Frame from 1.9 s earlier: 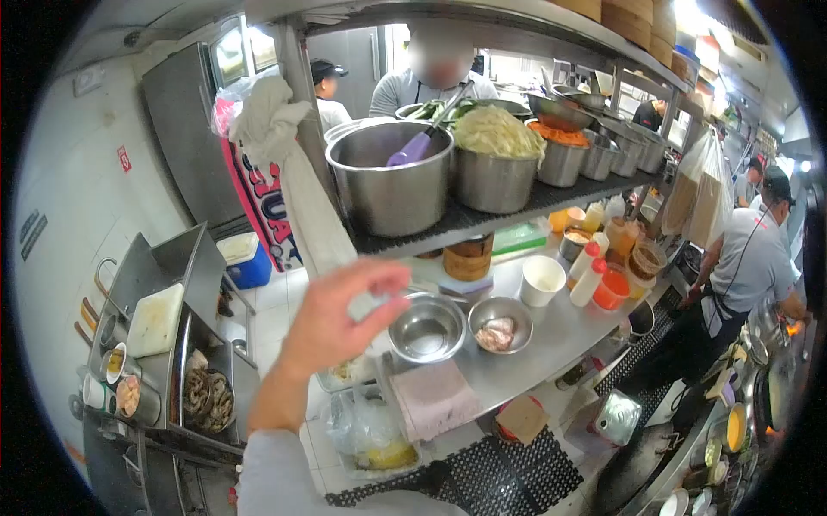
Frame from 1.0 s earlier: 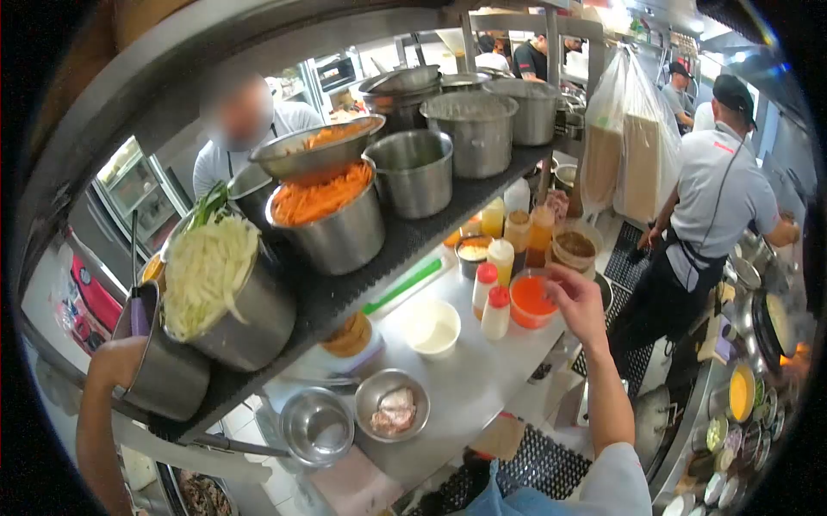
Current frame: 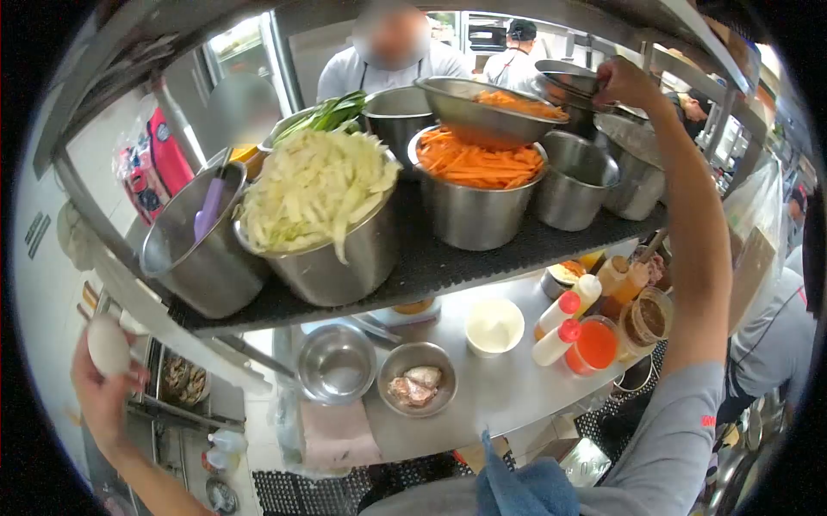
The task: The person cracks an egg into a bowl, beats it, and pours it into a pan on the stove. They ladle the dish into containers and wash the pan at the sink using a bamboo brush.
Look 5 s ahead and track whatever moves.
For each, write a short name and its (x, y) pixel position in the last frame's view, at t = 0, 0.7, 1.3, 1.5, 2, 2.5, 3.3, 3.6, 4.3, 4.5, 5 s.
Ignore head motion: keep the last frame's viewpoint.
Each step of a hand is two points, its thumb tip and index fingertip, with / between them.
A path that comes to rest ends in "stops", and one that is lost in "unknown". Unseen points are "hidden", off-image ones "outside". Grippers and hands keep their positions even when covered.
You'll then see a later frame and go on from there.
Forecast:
white egg: (109, 346) (294, 453) (261, 439) (281, 437) (283, 371) (275, 371) (308, 440) (312, 441) (304, 431) (283, 428) (255, 434)
small steel mixing bowl: (571, 80) (690, 137) (319, 440) (299, 444) stops
left hand: (120, 365)/(102, 315) (300, 465)/(296, 441) (267, 453)/(261, 427) (287, 452)/(276, 424) (243, 404)/(244, 376) (245, 391)/(246, 370) (307, 448)/(311, 429) (311, 450)/(315, 430) (299, 443)/(304, 420) (280, 439)/(282, 417) (265, 438)/(257, 423)
right hand: (595, 95)/(601, 88) (742, 165)/(725, 164) (330, 473)/(325, 462) (289, 451)/(294, 431) (280, 375)/(289, 354) (273, 376)/(279, 359) (307, 450)/(307, 431) (311, 450)/(311, 431) (316, 443)/(303, 423) (293, 435)/(294, 415) (274, 256)/(282, 248)

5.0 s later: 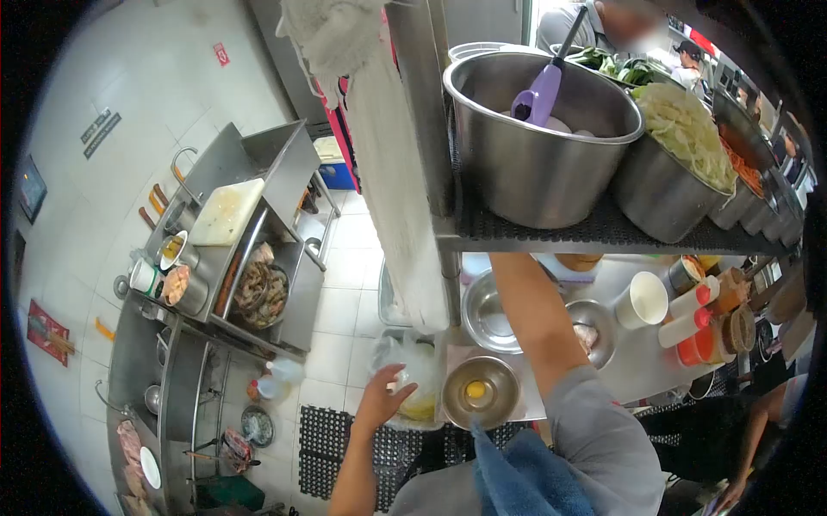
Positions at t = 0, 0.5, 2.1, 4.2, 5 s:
small steel mixing bowl: (479, 392) (475, 391) (422, 388) outside outside
metal tongs: hidden (536, 319) (447, 388) outside outside
left hand: (415, 388)/(403, 369) (441, 401)/(441, 400) (389, 384)/(391, 368) (552, 509)/(551, 506) outside/(557, 511)
right hand: (475, 179)/(480, 173) (559, 347)/(553, 328) (473, 383)/(466, 377) outside outside

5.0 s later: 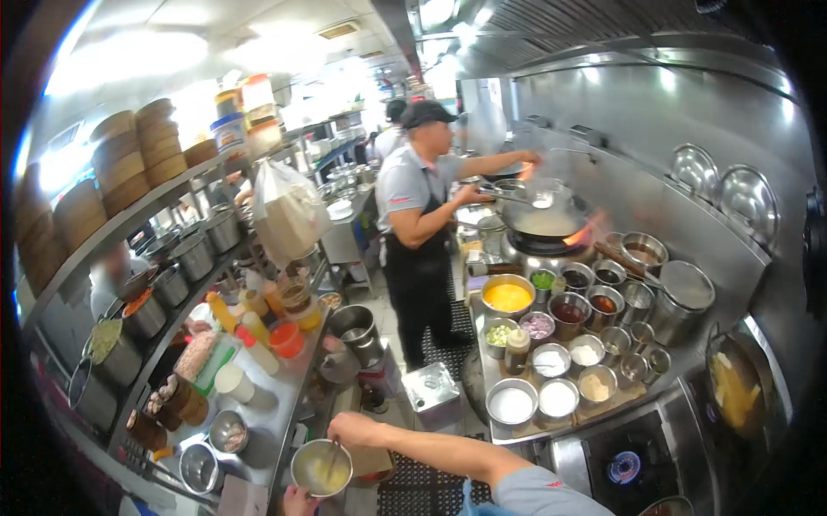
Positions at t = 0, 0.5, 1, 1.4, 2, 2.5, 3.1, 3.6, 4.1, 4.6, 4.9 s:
small steel mixing bowl: (322, 467) (326, 462) (332, 459) (330, 460) (317, 469) (278, 513) hidden hidden hidden hidden hidden
metal tongs: (331, 461) (345, 453) (345, 445) (344, 447) (329, 451) (297, 503) hidden hidden hidden hidden hidden
left hand: (303, 487)/(303, 482) (309, 481)/(308, 473) (315, 478)/(312, 477) (315, 478)/(312, 479) (304, 487)/(304, 490) outside unknown
right hand: (345, 439)/(337, 439) (352, 436)/(351, 435) (357, 429)/(355, 428) (357, 428)/(352, 430) (347, 432)/(333, 427) (311, 488)/(296, 481) unknown

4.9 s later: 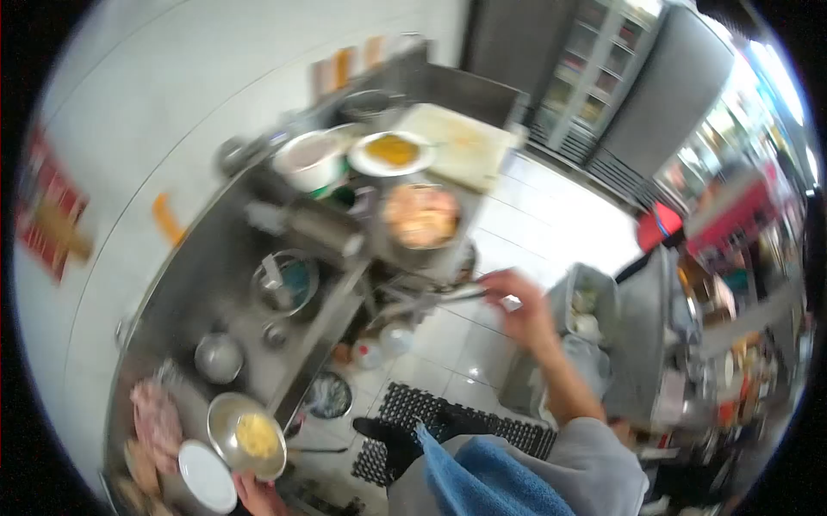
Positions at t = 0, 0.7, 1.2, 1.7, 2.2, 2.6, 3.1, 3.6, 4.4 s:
small steel mixing bowl: (247, 436) (450, 438) outside outside outside outside outside hidden outside
long steel ladle: hidden hidden hidden outside hidden hidden hidden outside (242, 397)
left hand: (254, 475)/(251, 467) (442, 478)/(434, 470) outside outside outside outside outside unknown
right hand: (487, 299)/(483, 284) (671, 271)/(671, 264) outside outside unknown

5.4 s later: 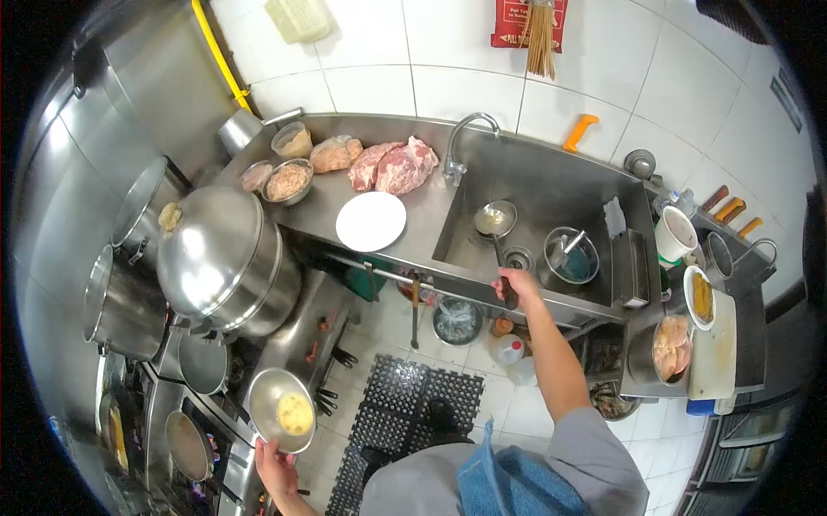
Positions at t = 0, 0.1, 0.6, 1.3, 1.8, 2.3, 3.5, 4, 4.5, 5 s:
small steel mixing bowl: (282, 410) (282, 410) (283, 419) (165, 451) (142, 441) (127, 417) (92, 429) (173, 430) (253, 379) (496, 206)
left hand: (271, 440)/(265, 429) (272, 442)/(267, 433) (271, 449)/(270, 442) outside outside outside outside outside (296, 487)/(299, 487) (349, 385)/(352, 388)
right hand: (501, 268)/(499, 276) (498, 270)/(500, 278) (322, 385)/(323, 377) (161, 436)/(160, 433) (137, 430)/(136, 426) (122, 404)/(120, 401) (95, 425)/(96, 422) (183, 433)/(184, 434) (279, 396)/(276, 388) (516, 207)/(518, 215)

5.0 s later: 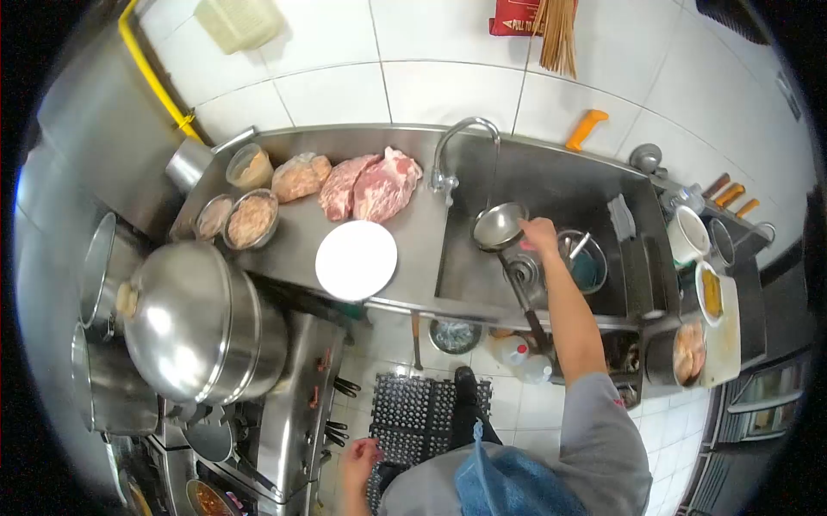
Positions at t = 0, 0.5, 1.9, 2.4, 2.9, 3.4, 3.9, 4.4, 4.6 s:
small steel mixing bowl: (500, 224) (503, 205) (495, 256) (486, 237) (480, 226) stops
long steel ladle: (517, 286) (517, 286) (555, 272) (588, 264) (548, 262) (551, 270) (528, 262) (527, 257) (523, 265)
left hand: (369, 443)/(371, 444) (483, 202)/(484, 204) (480, 242)/(472, 235) (471, 244)/(460, 246) (477, 238)/(469, 242) (501, 199)/(490, 201) (498, 180)/(492, 183) (509, 164)/(503, 168) (509, 169)/(505, 183)
right hand: (523, 224)/(524, 231) (526, 213)/(528, 222) (570, 319)/(575, 293) (609, 340)/(615, 315) (579, 298)/(569, 285) (589, 317)/(581, 297) (567, 316)/(561, 289) (563, 319)/(561, 289) (552, 320)/(550, 290)

